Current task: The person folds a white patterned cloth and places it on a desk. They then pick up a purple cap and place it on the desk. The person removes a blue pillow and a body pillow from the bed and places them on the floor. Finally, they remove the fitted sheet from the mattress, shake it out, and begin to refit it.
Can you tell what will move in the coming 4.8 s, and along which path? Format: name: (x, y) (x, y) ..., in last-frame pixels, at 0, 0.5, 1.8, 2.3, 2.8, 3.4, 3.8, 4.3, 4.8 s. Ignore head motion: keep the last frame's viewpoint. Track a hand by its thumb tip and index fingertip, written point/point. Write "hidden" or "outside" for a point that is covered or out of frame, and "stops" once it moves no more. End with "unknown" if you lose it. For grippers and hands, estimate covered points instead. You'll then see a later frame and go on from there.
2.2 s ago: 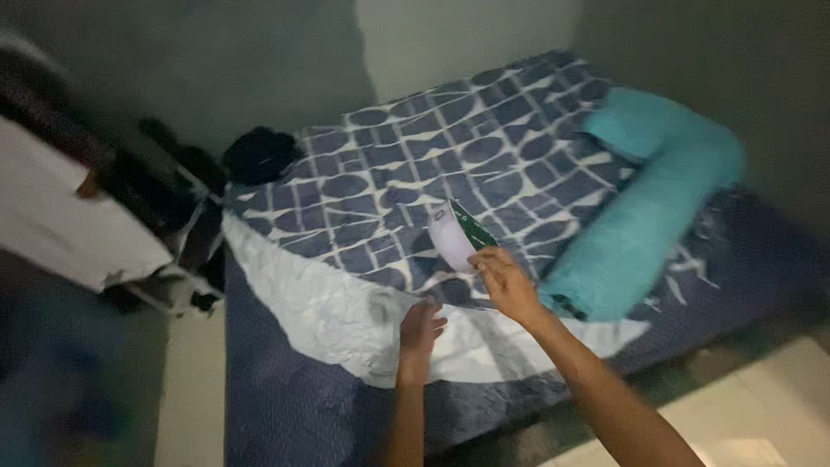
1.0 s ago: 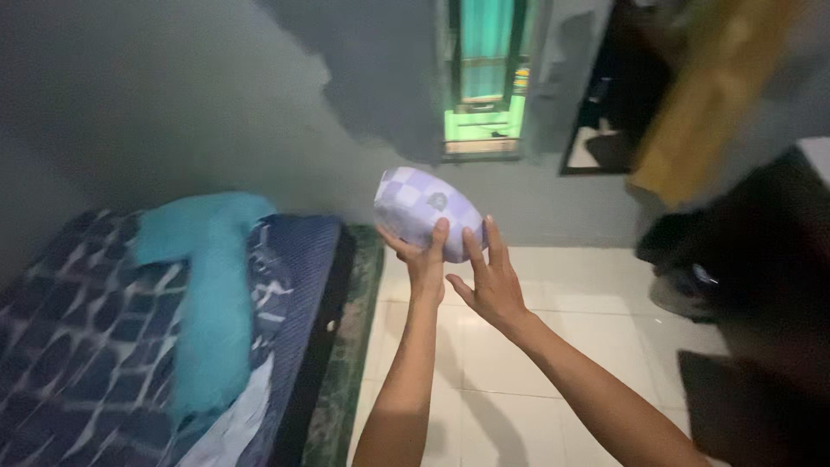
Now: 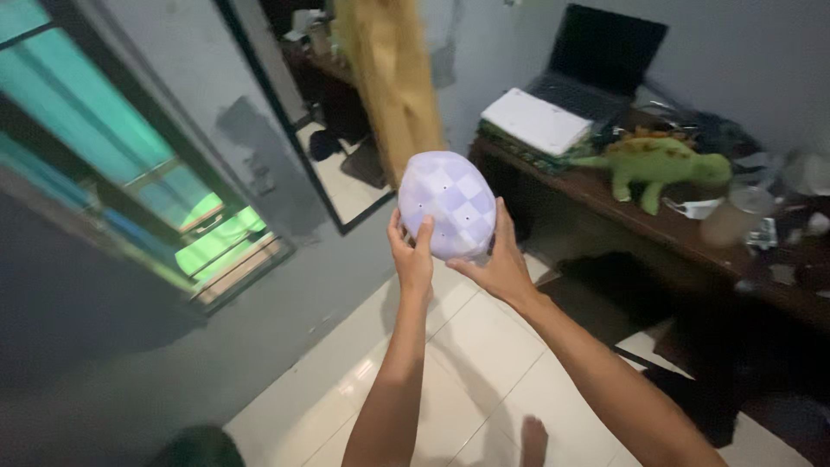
lilac checkered cap: (447, 204) (541, 120) (547, 75) (555, 50) (556, 84) hidden hidden hidden hidden
left hand: (427, 218)/(398, 208) (505, 150)/(478, 149) (545, 117)/(516, 115) (586, 109)/(575, 93) (735, 243)/(724, 249) outside outside unknown
right hand: (449, 266)/(505, 197) (527, 190)/(573, 126) (544, 136)/(566, 100) (585, 125)/(618, 100) (744, 263)/(775, 268) outside outside unknown

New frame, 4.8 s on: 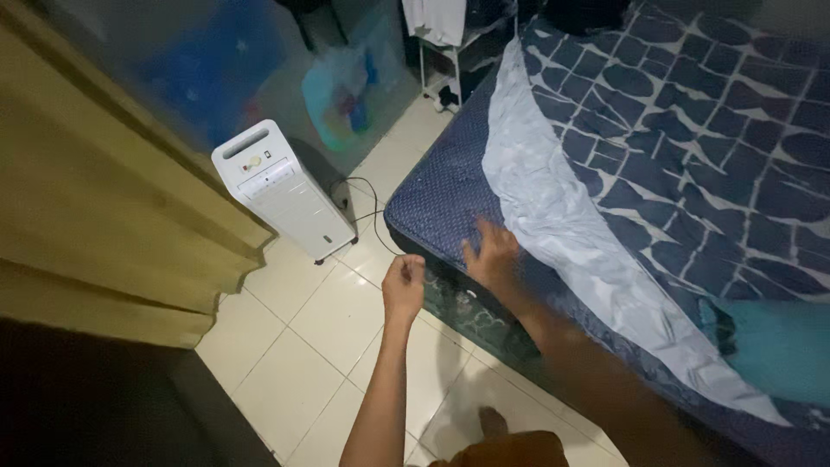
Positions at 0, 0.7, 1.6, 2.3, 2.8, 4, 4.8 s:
left hand: (419, 264)/(420, 263) (332, 179)/(338, 179) (396, 50)/(400, 57) (461, 13)/(462, 17) outside (574, 14)/outside (569, 16)/(578, 8)
right hand: (464, 244)/(478, 219) (382, 164)/(406, 145) (448, 68)/(472, 54) (492, 23)/(508, 20) outside outside/(609, 28) (612, 9)/(608, 29)

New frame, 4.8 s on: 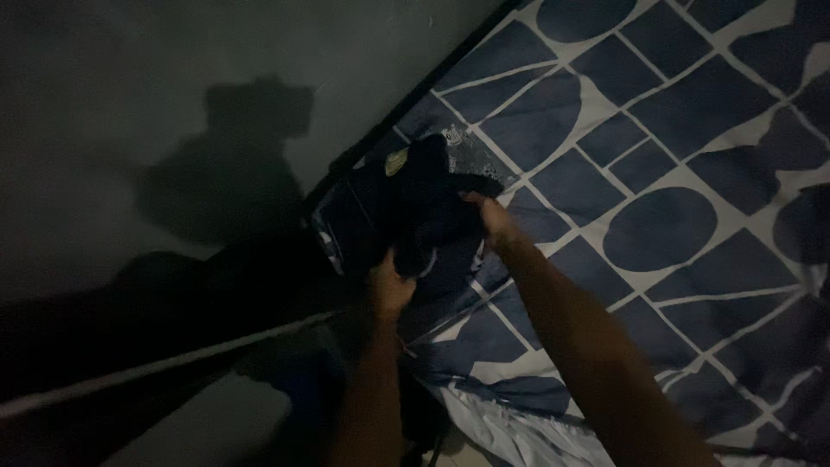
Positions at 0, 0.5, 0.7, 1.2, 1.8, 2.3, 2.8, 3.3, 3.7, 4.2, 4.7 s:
stack of dark folded clothes: (418, 214) (456, 236) (480, 243) (579, 391) outside hidden hidden hidden hidden hidden hidden
left hand: (414, 269)/(396, 240) (426, 304)/(400, 282) (437, 308)/(429, 306) (465, 365)/(485, 334) outside outside outside unknown
right hand: (467, 199)/(475, 204) (553, 199)/(528, 196) (569, 197)/(517, 201) outside/(667, 399) unknown

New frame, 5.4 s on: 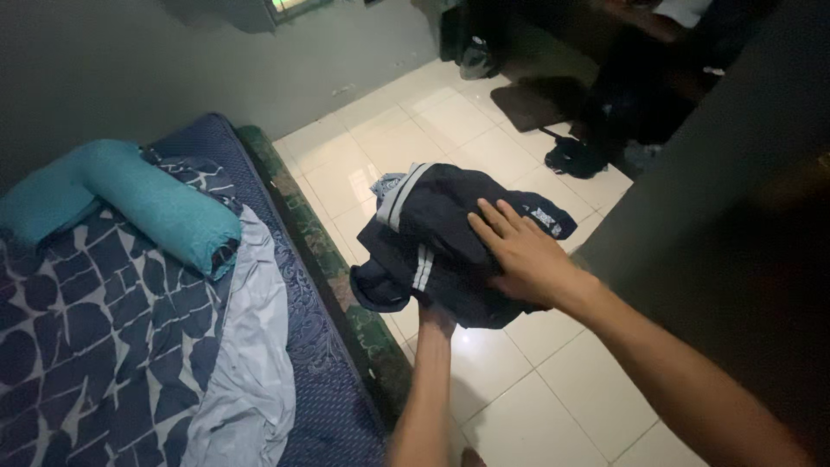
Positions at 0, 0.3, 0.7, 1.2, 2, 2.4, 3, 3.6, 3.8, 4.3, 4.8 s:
stack of dark folded clothes: (454, 244) (479, 227) (482, 185) (483, 95) outside outside outside outside outside outside outside
right hand: (492, 283)/(468, 212) (546, 197)/(536, 189) (479, 241)/(504, 165) (500, 115)/(519, 88) (547, 29)/outside (588, 11)/outside outside outside outside outside outside

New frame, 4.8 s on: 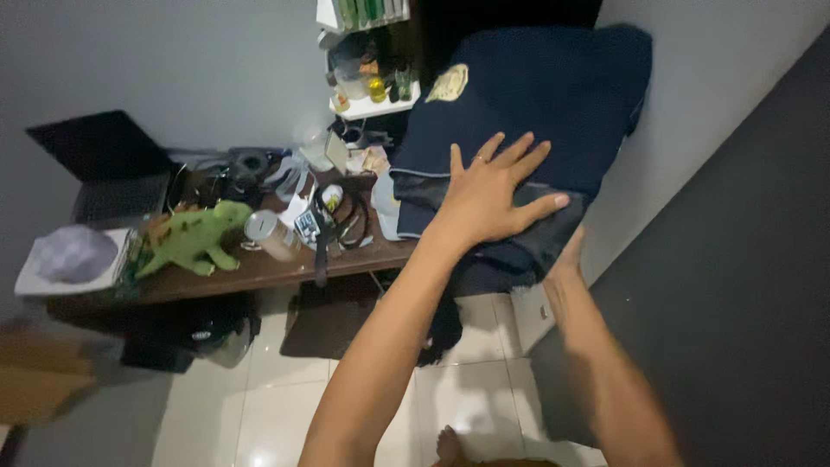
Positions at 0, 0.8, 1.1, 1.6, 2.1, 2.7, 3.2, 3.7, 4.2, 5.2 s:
stack of dark folded clothes: (519, 143) (505, 54) (511, 66) (517, 38) (509, 49) (502, 38) hidden hidden hidden hidden
left hand: (562, 210)/(543, 148) (535, 29)/(519, 7) (523, 28)/(515, 11) outside (500, 76)/(499, 51) (476, 106)/(480, 77) (236, 324)/(221, 317) outside outside outside
right hand: (573, 199)/(547, 186) (542, 18)/(521, 6) (574, 57)/(560, 56) (510, 84)/(533, 37) (519, 87)/(542, 48) (456, 104)/(487, 79) (250, 331)/(230, 306) outside outside outside

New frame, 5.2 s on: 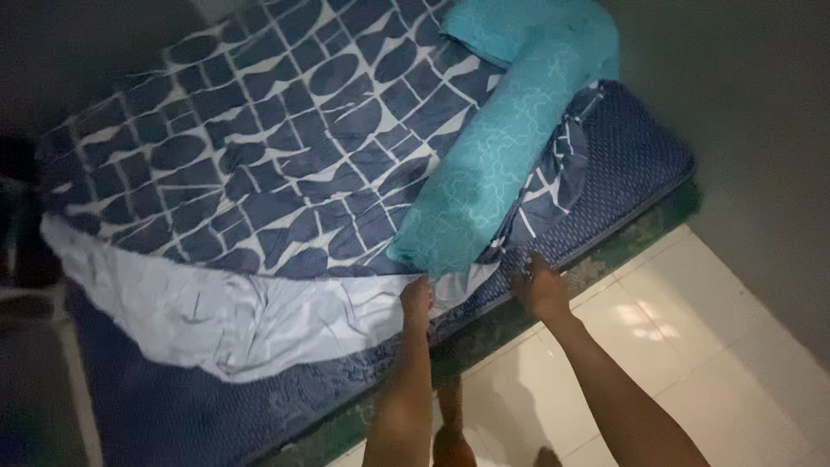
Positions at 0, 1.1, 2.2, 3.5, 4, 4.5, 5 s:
teal bolster body pillow: (499, 149) (559, 174) outside outside outside hidden hidden
left hand: (423, 272)/(431, 278) (601, 274)/(576, 282) outside (622, 219)/(615, 218) (535, 175)/(529, 175) (555, 143)/(537, 128) (572, 142)/(564, 126)
right hand: (515, 276)/(532, 251) (561, 293)/(588, 282) outside (654, 226)/(658, 221) (583, 162)/(600, 152) (591, 110)/(607, 99) (573, 106)/(583, 94)

